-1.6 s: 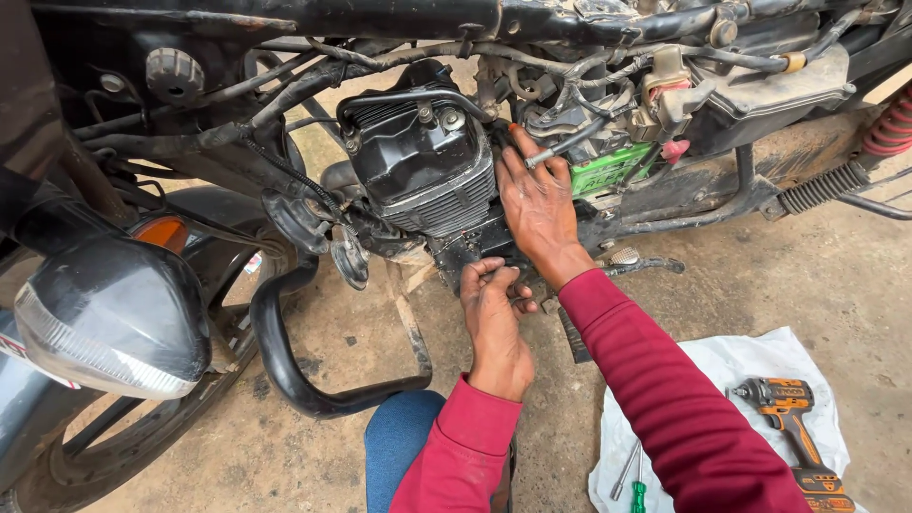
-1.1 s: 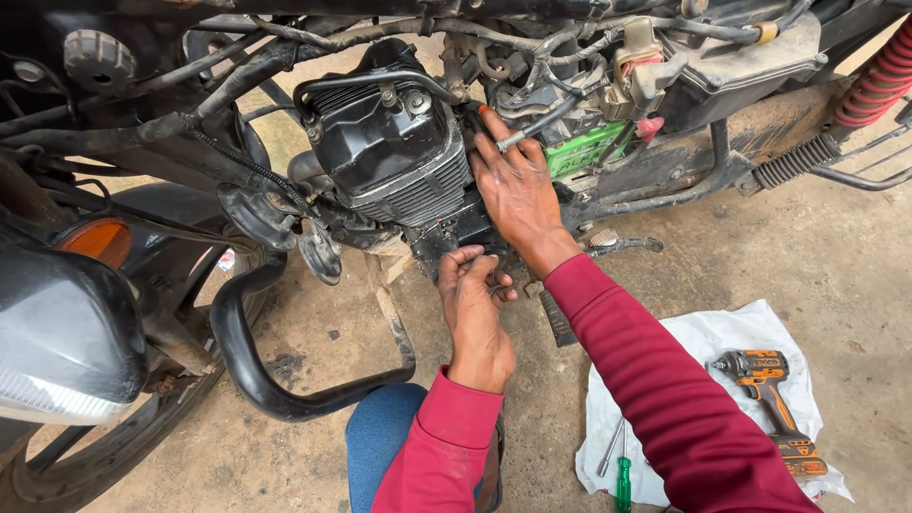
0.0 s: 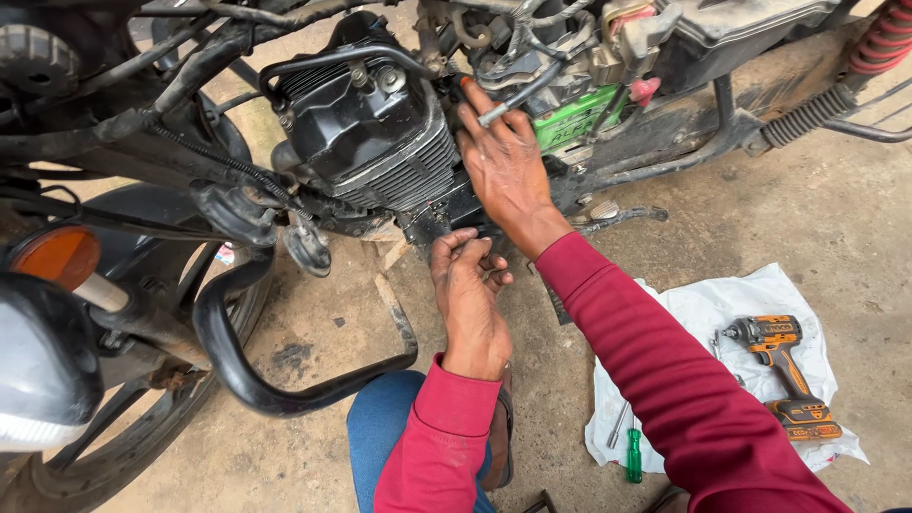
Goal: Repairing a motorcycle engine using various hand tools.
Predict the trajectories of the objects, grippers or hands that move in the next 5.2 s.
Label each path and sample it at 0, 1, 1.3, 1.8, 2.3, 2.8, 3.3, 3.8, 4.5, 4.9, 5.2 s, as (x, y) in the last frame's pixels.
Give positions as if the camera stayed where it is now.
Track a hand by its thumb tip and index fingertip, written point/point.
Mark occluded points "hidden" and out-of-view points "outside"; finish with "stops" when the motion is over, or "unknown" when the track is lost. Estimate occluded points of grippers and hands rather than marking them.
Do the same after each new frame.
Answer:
left hand: (483, 242)/(473, 234) (488, 240)/(479, 232) (490, 242)/(481, 233) (491, 242)/(483, 234) (492, 243)/(484, 236) (494, 242)/(485, 235) (503, 240)/(489, 234) (505, 234)/(494, 229) (505, 244)/(495, 237) (509, 252)/(502, 246) (513, 253)/(505, 246)
right hand: (473, 148)/(469, 129) (487, 144)/(479, 116) (484, 144)/(476, 120) (483, 151)/(480, 138) (478, 152)/(470, 125) (484, 152)/(477, 135) (484, 154)/(478, 136) (490, 150)/(487, 135) (487, 154)/(474, 137) (485, 157)/(470, 129) (485, 166)/(476, 137)

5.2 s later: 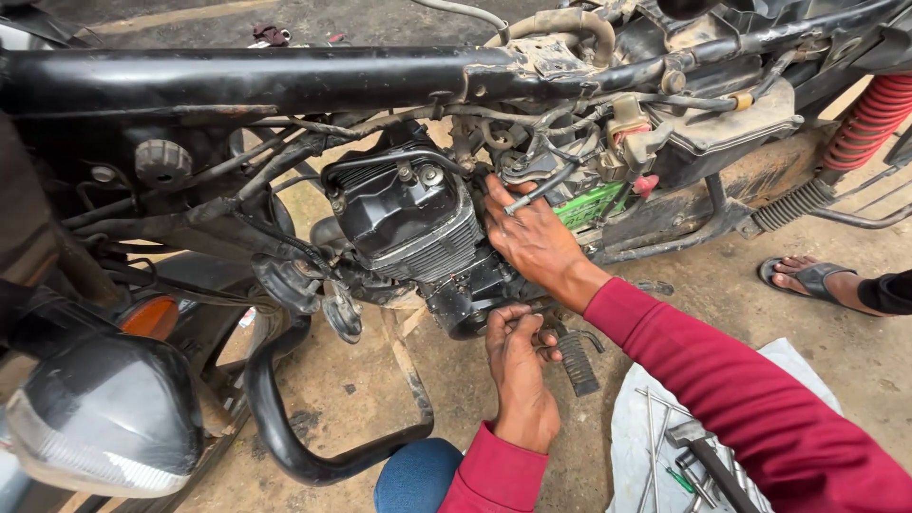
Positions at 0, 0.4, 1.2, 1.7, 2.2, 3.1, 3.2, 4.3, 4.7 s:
silver ring spanner: hidden hidden hidden hidden hidden hidden hidden (738, 478) (553, 265)
hammer with dark handle: (712, 467) (712, 467) (728, 469) (731, 478) (721, 462) (696, 467) stops
small metal bolt: hidden hidden (577, 346) (573, 355) (602, 354) (649, 357) (647, 367) hidden hidden
left hand: (535, 318)/(527, 312) (533, 317)/(525, 310) (570, 311)/(569, 302) (568, 322)/(566, 311) (601, 321)/(598, 308) (652, 328)/(649, 315) (651, 335)/(648, 324) (573, 340)/(561, 328) (523, 253)/(516, 253)
right hand: (505, 239)/(496, 215) (531, 258)/(511, 238) (736, 507)/(718, 464) (732, 468)/(753, 467) (755, 499)/(755, 456) (715, 482)/(735, 468) (728, 469)/(739, 469) (729, 446)/(742, 458) (579, 300)/(572, 290)

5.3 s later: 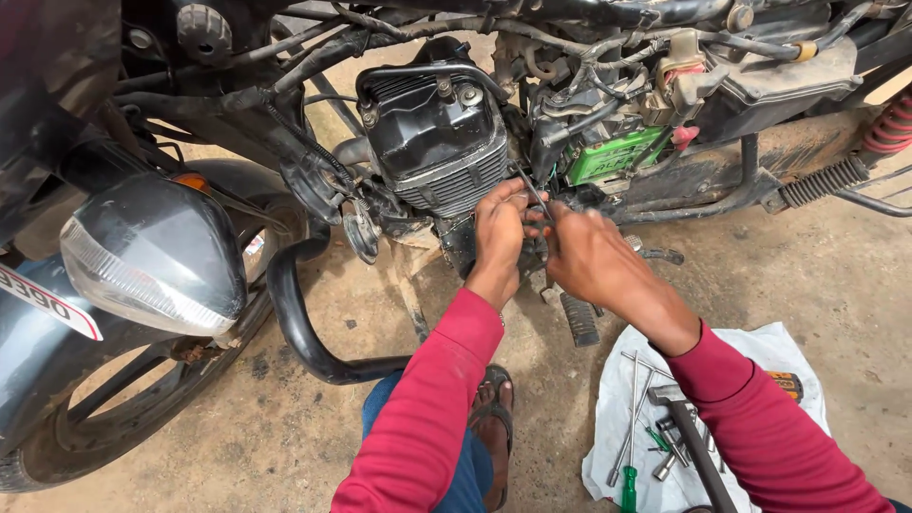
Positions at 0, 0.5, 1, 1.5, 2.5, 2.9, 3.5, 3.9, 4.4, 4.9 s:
silver ring spanner: (539, 201) (539, 192) (542, 193) (532, 175) (618, 323) (633, 312) (621, 311) (610, 316) (601, 319) (597, 312)
left hand: (524, 195)/(536, 183) (524, 197)/(529, 195) (539, 196)/(538, 185) (529, 204)/(540, 196) (502, 155)/(500, 159) (476, 139)/(472, 144) (490, 142)/(482, 152) (490, 151)/(486, 161) (507, 153)/(503, 165) (512, 151)/(506, 164)
right hand: (556, 239)/(552, 216) (561, 238)/(568, 229) (563, 232)/(561, 215) (539, 214)/(553, 210) (641, 358)/(637, 352) (652, 347)/(642, 346) (644, 342)/(632, 348) (630, 343)/(620, 353) stops

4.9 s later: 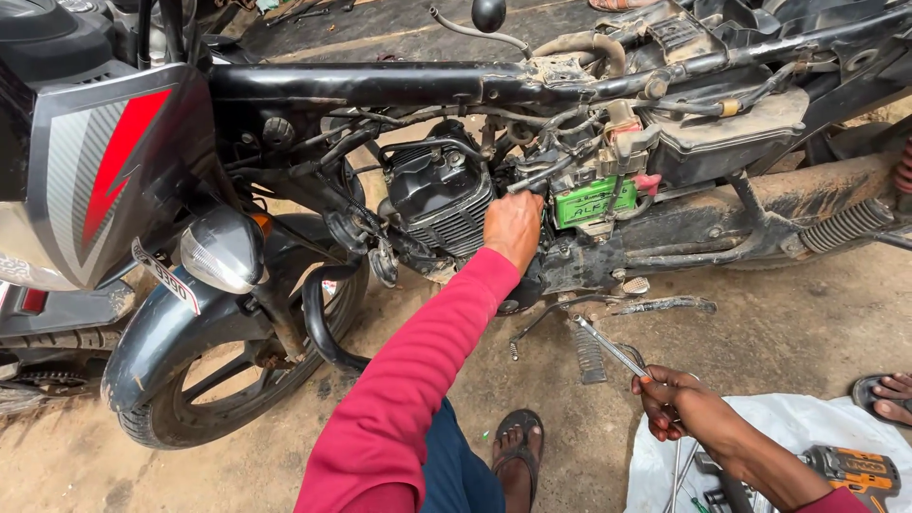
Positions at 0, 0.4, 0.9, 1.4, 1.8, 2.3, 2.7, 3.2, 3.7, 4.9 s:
silver ring spanner: (616, 352) (626, 358) (633, 355) (555, 254) (534, 235) (522, 231) (550, 238) (536, 228) (514, 219) (542, 245)
left hand: (537, 205)/(534, 216) (532, 208)/(535, 211) (529, 208)/(530, 214) (526, 236)/(533, 244) (520, 242)/(531, 233) (515, 244)/(525, 240) (510, 245)/(516, 237) (508, 243)/(507, 236) (498, 244)/(496, 241) (512, 238)/(518, 238)
right hand: (645, 379)/(636, 399) (654, 377)/(644, 400) (646, 381)/(634, 405) (573, 281)/(575, 280) (549, 264)/(549, 249) (526, 270)/(531, 257) (558, 270)/(567, 266) (545, 277)/(549, 229) (514, 265)/(520, 236) (563, 302)/(564, 254)

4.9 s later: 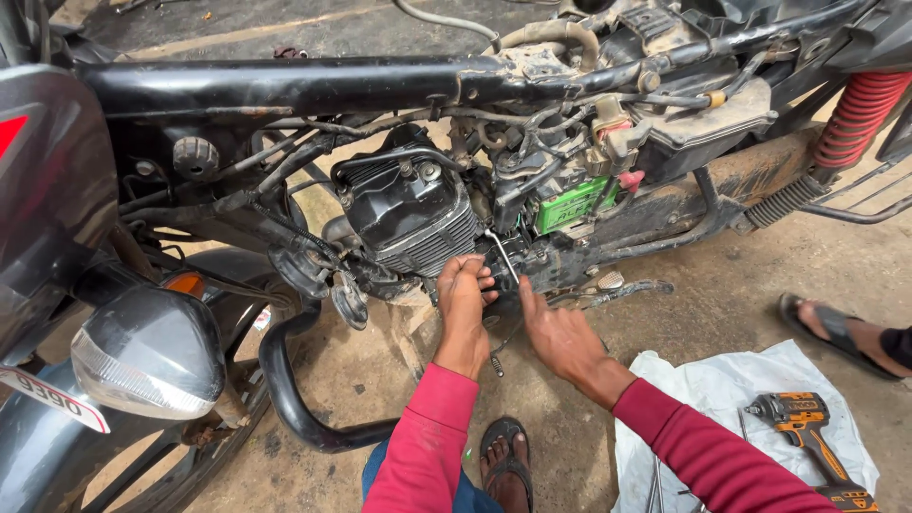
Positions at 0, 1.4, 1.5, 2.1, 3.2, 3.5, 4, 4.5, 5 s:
silver ring spanner: (507, 264) (551, 297) (595, 349) (614, 366) (610, 320) (539, 268) (515, 246) (523, 243) (511, 242)
left hand: (475, 260)/(481, 259) (505, 231)/(501, 240) (507, 233)/(506, 247) (507, 232)/(506, 245) (531, 274)/(529, 286) (505, 267)/(514, 262) (506, 256)/(506, 231) (488, 258)/(495, 251) (494, 250)/(505, 242)
right hand: (537, 323)/(532, 272) (594, 359)/(581, 313) (616, 371)/(601, 337) (643, 386)/(623, 367) (636, 355)/(618, 361) (559, 293)/(549, 282) (531, 283)/(530, 254) (557, 305)/(545, 244) (528, 283)/(530, 257)

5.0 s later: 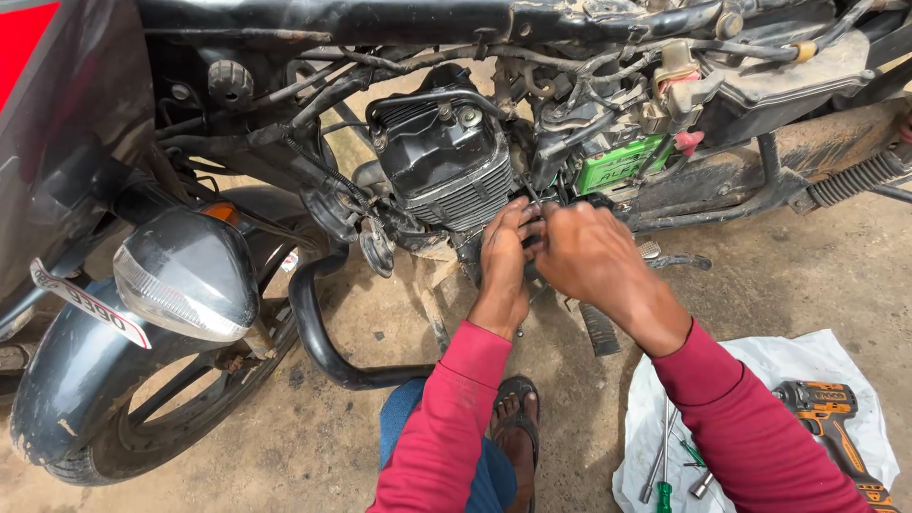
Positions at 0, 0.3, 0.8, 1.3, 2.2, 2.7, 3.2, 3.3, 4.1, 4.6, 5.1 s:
silver ring spanner: (536, 200) (544, 206) (531, 207) (529, 215) (540, 249) (528, 273) (523, 309) (524, 308) (512, 304) (522, 301) (517, 228)
left hand: (517, 207)/(530, 199) (513, 210)/(522, 205) (518, 211)/(514, 197) (512, 214)/(514, 198) (544, 239)/(556, 239) (531, 262)/(541, 256) (522, 291)/(536, 290) (522, 292)/(537, 289) (511, 287)/(523, 285) (521, 284)/(536, 280) (515, 248)/(519, 241)
right hand: (550, 246)/(556, 217) (561, 286)/(562, 216) (558, 251)/(547, 216) (542, 247)/(544, 229) (522, 177)/(523, 168) (529, 178)/(526, 171) (525, 186)/(519, 161) (524, 181)/(519, 160) (524, 180)/(522, 165) (525, 181)/(524, 166) (518, 183)/(517, 171)

